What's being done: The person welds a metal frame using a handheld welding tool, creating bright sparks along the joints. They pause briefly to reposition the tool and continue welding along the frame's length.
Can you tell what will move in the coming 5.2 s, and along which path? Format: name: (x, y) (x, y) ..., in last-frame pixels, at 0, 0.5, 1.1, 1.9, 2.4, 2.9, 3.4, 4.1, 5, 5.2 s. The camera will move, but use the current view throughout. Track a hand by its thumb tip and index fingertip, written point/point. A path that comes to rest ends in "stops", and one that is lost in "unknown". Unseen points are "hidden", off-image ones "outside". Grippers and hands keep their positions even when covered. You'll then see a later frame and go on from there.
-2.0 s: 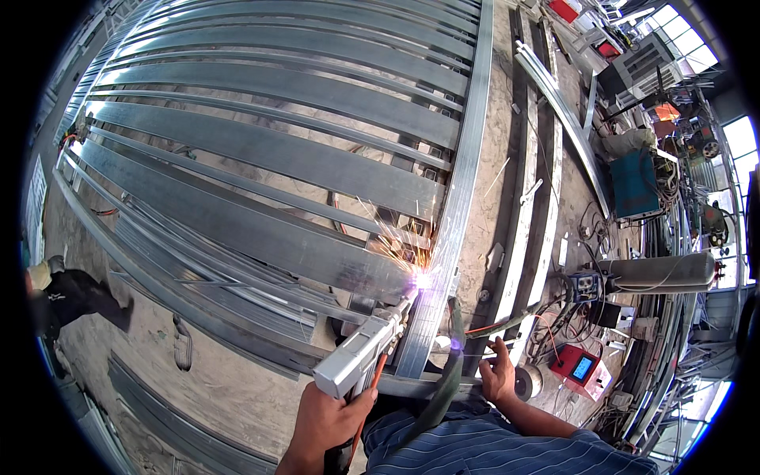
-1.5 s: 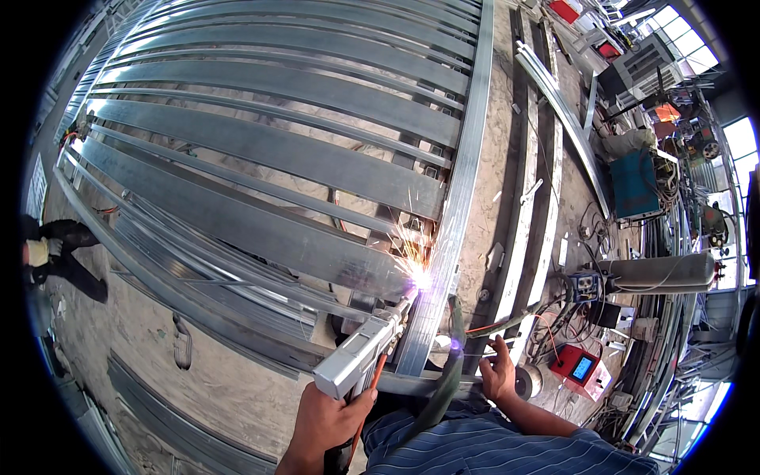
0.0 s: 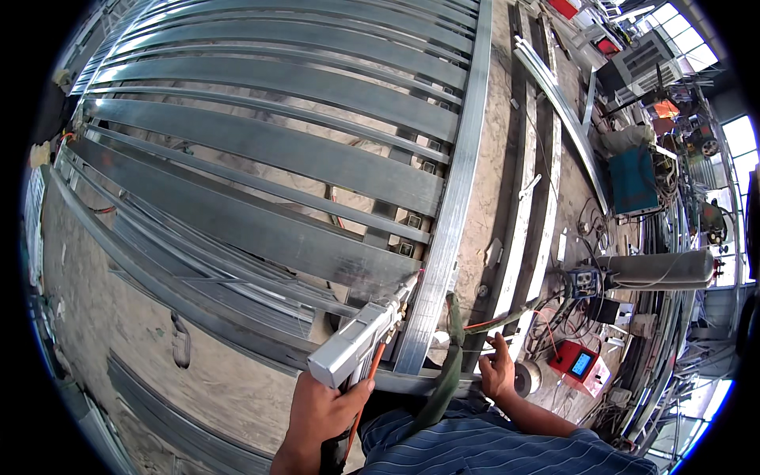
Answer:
silver handheld welding gun: (354, 343) (356, 342) (357, 343) (275, 337) (237, 303) (231, 294) (235, 275) (322, 241) (243, 222) (84, 235)
green sleeved welding hose: (445, 386) (444, 386) (443, 387) (411, 383) (336, 349) (310, 315) (358, 327) (481, 190) (668, 279) outside
cigarette: hidden hidden hidden hidden (520, 342) (525, 344) (523, 347) (501, 353) hidden hidden
left hand: (372, 384)/(362, 358) (372, 382)/(363, 358) (376, 383)/(366, 355) (296, 382)/(279, 339) (250, 345)/(248, 310) (238, 335)/(244, 302) (232, 314)/(242, 284) (324, 289)/(326, 250) (252, 295)/(254, 244) (109, 313)/(109, 256)
right hand: (483, 360)/(499, 334) (483, 360)/(498, 334) (482, 360)/(498, 333) (484, 359)/(499, 333) (492, 361)/(508, 337) (498, 364)/(514, 339) (494, 364)/(511, 342) (479, 373)/(496, 349) (478, 361)/(497, 340) (478, 353)/(498, 332)

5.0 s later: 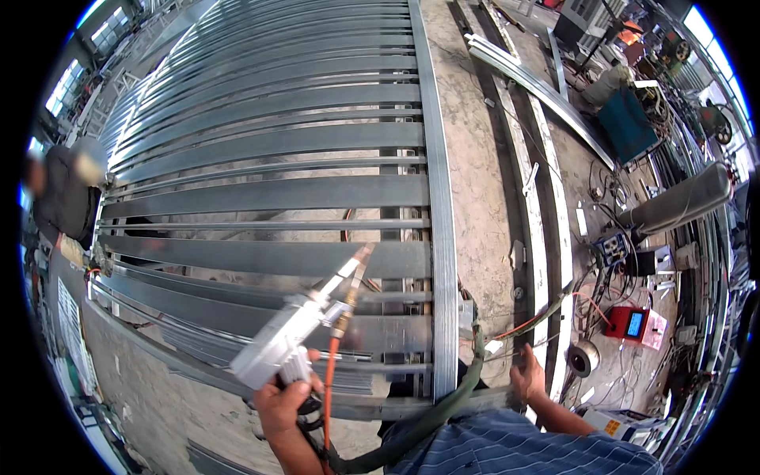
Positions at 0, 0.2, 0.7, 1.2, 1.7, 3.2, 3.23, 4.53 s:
silver handheld welding gun: (280, 338) (174, 381) outside hidden hidden hidden hidden hidden
green sleeved welding hose: (435, 417) outside (434, 463) (469, 393) (479, 365) (489, 388) stops
cigarette: hidden hidden (541, 326) (587, 309) (615, 350) (555, 349) (553, 350) hidden
left hand: (303, 385)/(293, 348) (211, 422)/(196, 386) outside (392, 418)/(394, 412) (420, 386)/(421, 380) (419, 403)/(420, 403) (413, 411)/(414, 411) (431, 464)/(426, 465)
right hand: (514, 370)/(528, 346) (513, 362)/(527, 339) (516, 342)/(530, 317) (563, 322)/(574, 298) (593, 360)/(609, 336) (524, 372)/(541, 338) (521, 373)/(539, 340) unknown

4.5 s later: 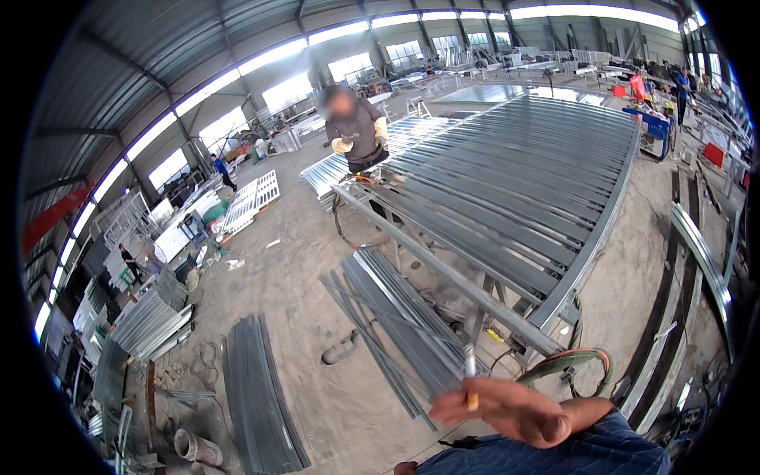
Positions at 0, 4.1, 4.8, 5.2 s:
cigarette: (470, 375) (452, 405) (449, 323) (485, 290)
left hand: (423, 459)/(418, 459) outside (395, 452)/(391, 455) (378, 414)/(380, 417)
right hand: (561, 424)/(469, 374) (484, 439)/(447, 407) (434, 347)/(446, 324) (461, 310)/(481, 289)

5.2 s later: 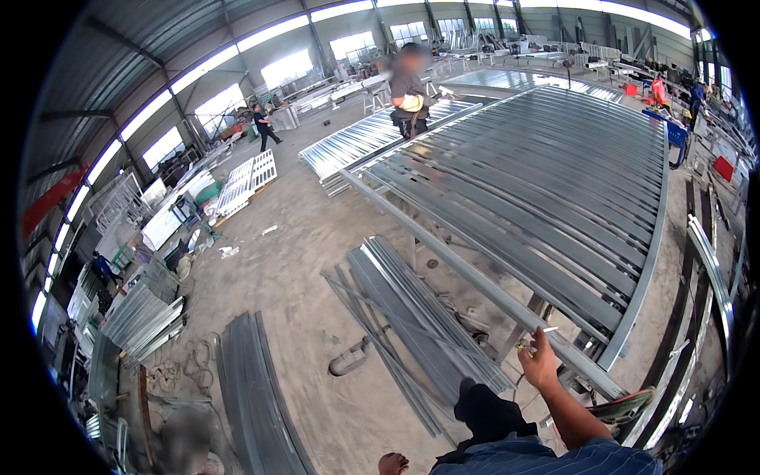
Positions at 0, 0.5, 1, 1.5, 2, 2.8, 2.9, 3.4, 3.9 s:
cigarette: (547, 330) (542, 298) (535, 309) (541, 324) (540, 327) hidden hidden hidden hidden
left hand: (403, 452)/(406, 454) (397, 375)/(398, 375) (417, 285)/(416, 285) (416, 245)/(408, 251) (420, 250)/(405, 253) (412, 235)/(407, 244) (411, 234)/(408, 243) (413, 239)/(400, 244) (415, 242)/(402, 246)
right hand: (520, 354)/(542, 328) (514, 317)/(534, 293) (509, 327)/(532, 307) (515, 325)/(540, 315) (518, 324)/(542, 320) (509, 315)/(532, 314) (509, 312)/(531, 311) (509, 314)/(531, 313) (513, 319)/(535, 316)

